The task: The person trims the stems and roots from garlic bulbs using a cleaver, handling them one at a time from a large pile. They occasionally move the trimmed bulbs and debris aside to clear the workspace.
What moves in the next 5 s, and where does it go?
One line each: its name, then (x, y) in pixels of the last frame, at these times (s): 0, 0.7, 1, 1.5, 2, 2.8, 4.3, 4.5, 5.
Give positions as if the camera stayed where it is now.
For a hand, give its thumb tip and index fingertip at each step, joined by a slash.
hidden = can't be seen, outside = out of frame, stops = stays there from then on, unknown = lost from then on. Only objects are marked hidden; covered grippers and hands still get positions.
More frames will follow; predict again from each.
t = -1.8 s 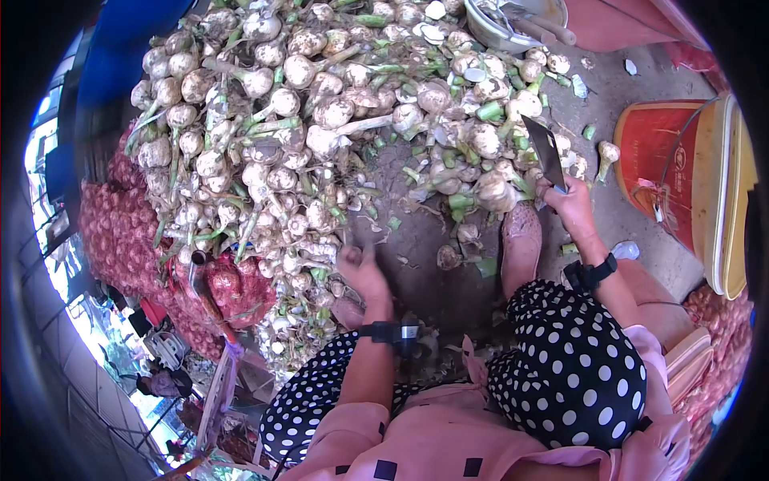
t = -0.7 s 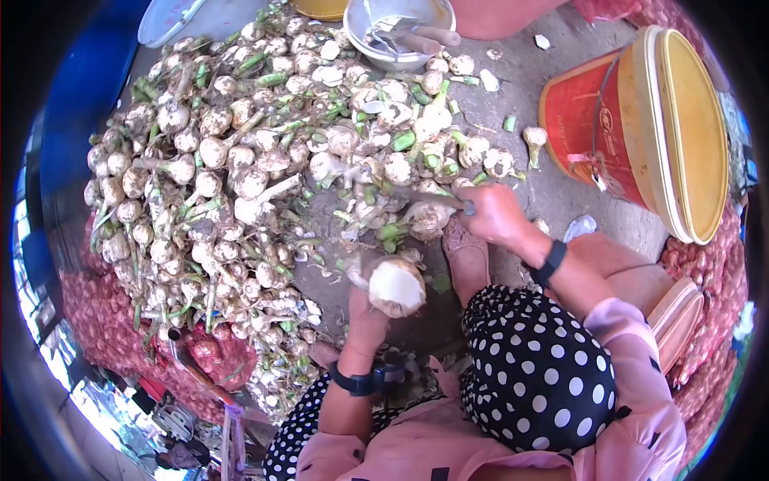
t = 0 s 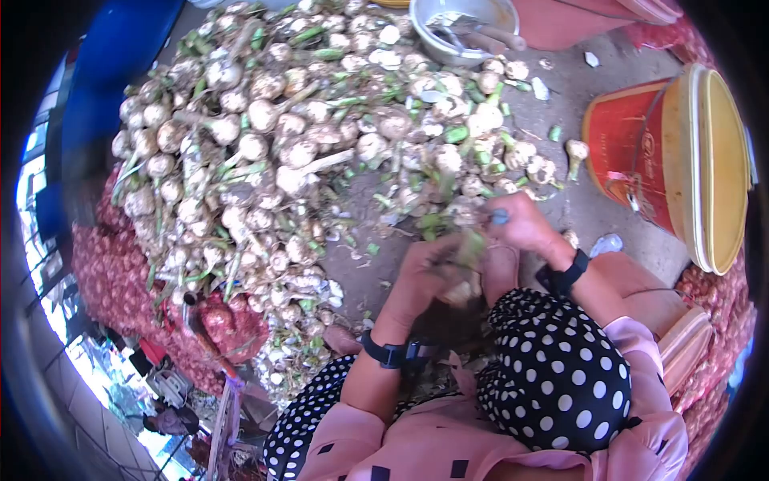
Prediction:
cleaver with blue handle: (471, 216) (446, 217) (418, 260) (437, 262) (476, 170) (514, 151) (421, 268) (449, 216) (471, 160)
garlic bulb: hidden (374, 224) (413, 229) (427, 237) (454, 243) hidden hidden hidden hidden
garlic bulb: hidden hidden hidden hidden hidden hidden (432, 232) (434, 263) hidden
left hand: (452, 260)/(454, 239) (384, 250)/(375, 223) (419, 257)/(407, 231) (428, 258)/(426, 240) (431, 237)/(431, 209) (369, 291)/(362, 276) (428, 248)/(421, 223) (437, 270)/(429, 245) (366, 260)/(345, 242)
right hand: (492, 230)/(484, 220) (470, 230)/(473, 224) (473, 248)/(477, 238) (489, 239)/(487, 226) (472, 217)/(472, 212) (501, 206)/(502, 198) (486, 247)/(481, 231) (499, 221)/(494, 212) (483, 195)/(481, 188)

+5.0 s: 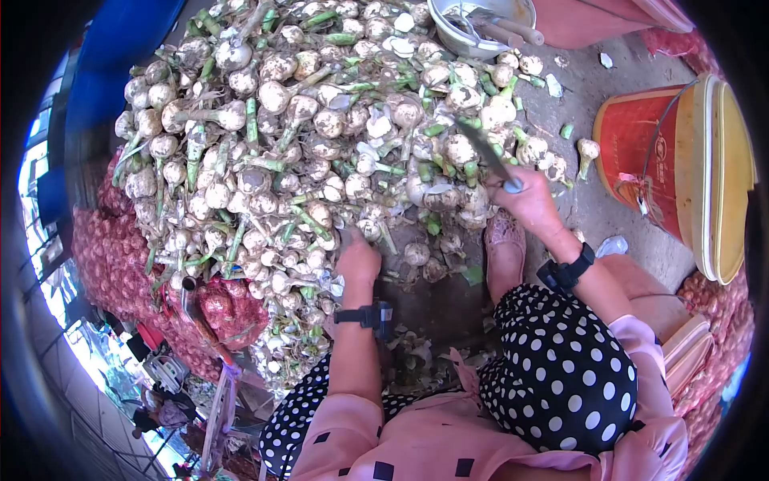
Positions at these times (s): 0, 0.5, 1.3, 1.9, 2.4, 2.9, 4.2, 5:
cleaver with blue handle: (484, 152) (419, 271) (499, 138) (526, 157) (446, 228) (468, 206) (463, 226) (505, 146)
garlic bulb: hidden (423, 233) (488, 229) (496, 215) hidden hidden hidden hidden
garlic bulb: hidden hidden hidden hidden (386, 218) (442, 246) hidden hidden
garlic bulb: hidden hidden hidden hidden hidden hidden (383, 236) (488, 232)
left hand: (371, 249)/(350, 230) (432, 257)/(413, 221) (455, 223)/(452, 176) (423, 228)/(406, 200) (392, 235)/(372, 214) (447, 256)/(432, 224) (393, 246)/(385, 233) (466, 238)/(475, 196)
right hand: (495, 188)/(493, 181) (475, 249)/(475, 237) (497, 199)/(487, 193) (524, 201)/(521, 194) (490, 224)/(492, 218) (509, 217)/(513, 207) (493, 222)/(493, 218) (503, 207)/(500, 205)

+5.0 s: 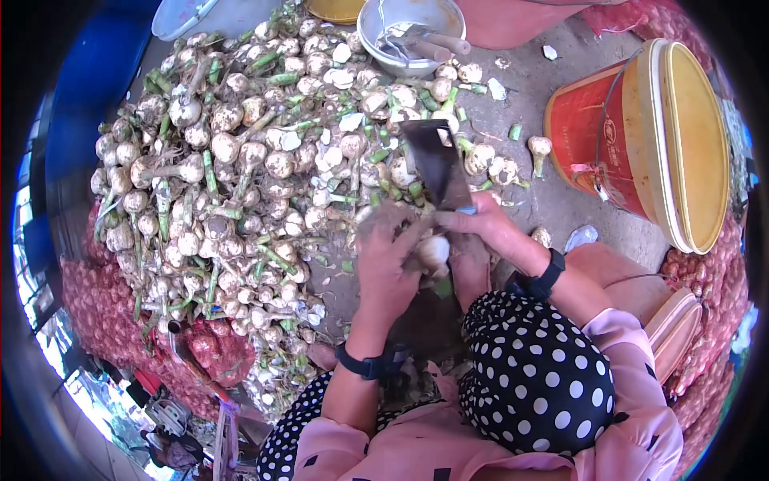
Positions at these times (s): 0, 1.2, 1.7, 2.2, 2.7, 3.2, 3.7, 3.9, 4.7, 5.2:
cleaver with blue handle: (437, 164) (417, 218) (386, 286) (457, 155) (438, 185) (445, 183) (436, 194) (405, 192) (403, 261) (450, 171)
garlic bulb: hidden (377, 268) (385, 250) (435, 267) (421, 269) (409, 257) hidden hidden hidden hidden
garlic bulb: hidden hidden hidden hidden hidden hidden (381, 286) (406, 269) (389, 241) (407, 208)
left hand: (411, 259)/(411, 218) (389, 281)/(375, 254) (405, 266)/(375, 230) (420, 266)/(418, 230) (398, 251)/(391, 222) (325, 213)/(319, 204) (395, 263)/(400, 247) (411, 250)/(409, 230) (391, 268)/(392, 245) (325, 232)/(316, 217)
right hand: (442, 223)/(441, 221) (439, 239)/(439, 234) (442, 264)/(443, 251) (454, 210)/(451, 210) (456, 217)/(457, 213) (458, 216)/(457, 211) (443, 230)/(442, 223) (421, 238)/(428, 228) (448, 228)/(451, 219) (461, 205)/(461, 199)

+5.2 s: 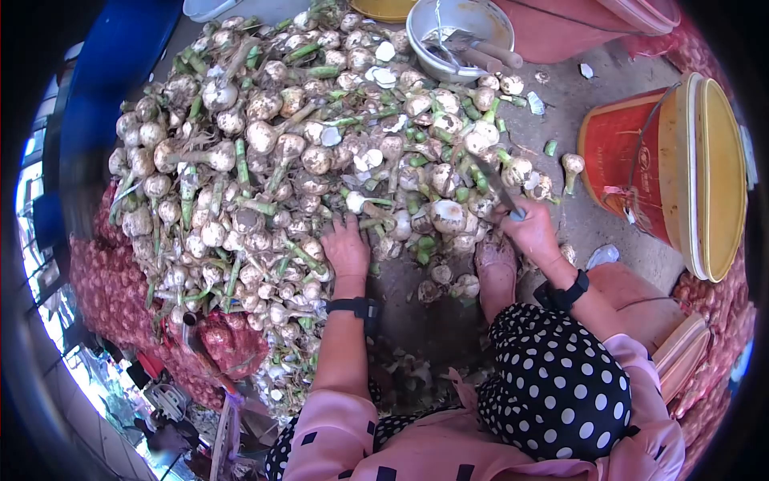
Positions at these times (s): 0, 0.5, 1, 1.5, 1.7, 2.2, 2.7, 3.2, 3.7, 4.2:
cleaver with blue handle: (493, 183) (472, 208) (442, 326) (436, 287) (534, 180) (502, 196) (483, 203) (434, 288) (475, 200) (494, 198)
garlic bulb: hidden (427, 294) (416, 230) (429, 248) (466, 276) (484, 254) stops
garlic bulb: hidden hidden hidden hidden hidden hidden (443, 285) (429, 243) (474, 285) hidden
left hand: (356, 233)/(348, 216) (441, 279)/(444, 259) (440, 247)/(450, 231) (451, 280)/(449, 249) (463, 285)/(456, 230) (365, 220)/(361, 207) (453, 268)/(450, 250) (444, 256)/(446, 239) (475, 296)/(464, 247) (302, 252)/(293, 256)
right hand: (501, 218)/(500, 211) (489, 239)/(488, 234) (478, 279)/(471, 267) (494, 249)/(498, 237) (534, 200)/(530, 191) (507, 221)/(506, 215) (485, 253)/(484, 246) (487, 272)/(484, 257) (504, 222)/(502, 211) (495, 220)/(497, 213)

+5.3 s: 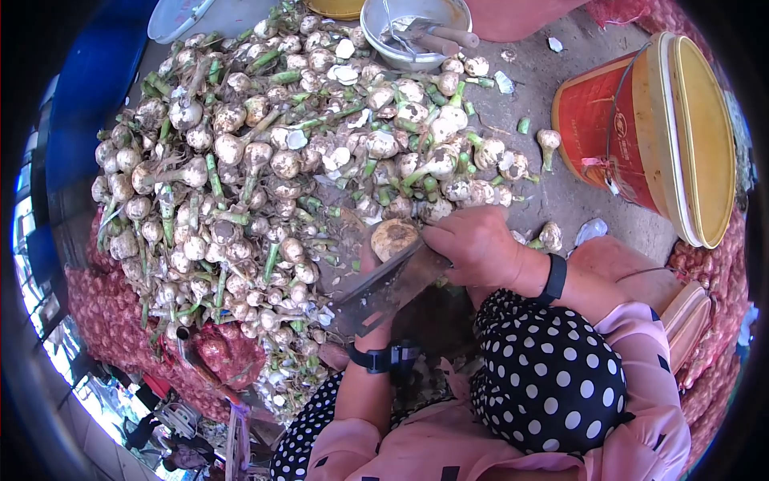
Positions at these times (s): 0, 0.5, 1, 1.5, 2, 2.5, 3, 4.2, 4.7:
cleaver with blue handle: (387, 289) (453, 172) (424, 236) (482, 156) (416, 237) (394, 295) (452, 199) (482, 171) (489, 173)
garlic bulb: (395, 240) (397, 284) (404, 266) hidden hidden hidden hidden hidden hidden
garlic bulb: hidden hidden hidden hidden (330, 266) (393, 251) (427, 306) hidden hidden
left hand: (402, 272)/(382, 247) (411, 277)/(405, 250) (400, 256)/(403, 233) (309, 255)/(297, 256) (344, 272)/(314, 252) (406, 286)/(392, 257) (433, 299)/(428, 268) (358, 198)/(349, 200) (168, 199)/(184, 191)
right hand: (446, 259)/(446, 246) (466, 212)/(464, 198) (448, 231)/(443, 222) (474, 200)/(474, 196) (451, 233)/(447, 227) (452, 265)/(452, 251) (470, 218)/(470, 210) (483, 206)/(488, 207) (484, 216)/(485, 213)

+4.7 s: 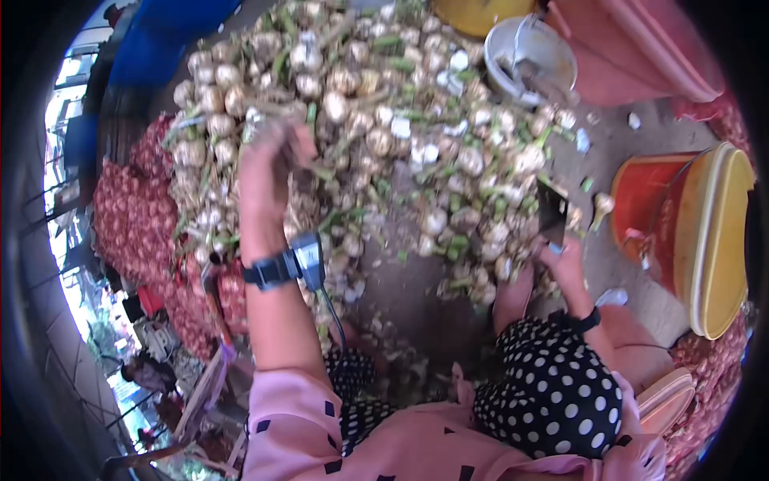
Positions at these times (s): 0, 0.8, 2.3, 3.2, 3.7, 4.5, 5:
cleaver with blue handle: (553, 214) (451, 272) (536, 201) (519, 209) (500, 235) (513, 236) (454, 288)
garlic bulb: hidden hidden (354, 244) (476, 295) (464, 264) hidden hidden
garlic bulb: hidden hidden hidden hidden hidden (365, 256) (448, 252)
left hand: (281, 125)/(297, 125) (418, 261)/(407, 241) (350, 257)/(340, 239) (480, 289)/(480, 259) (462, 249)/(470, 232) (367, 269)/(355, 253) (448, 274)/(449, 255)
right hand: (537, 248)/(538, 246) (491, 268)/(495, 261) (520, 240)/(521, 236) (535, 238)/(538, 234) (510, 252)/(511, 243) (506, 249)/(505, 241) (505, 277)/(515, 267)

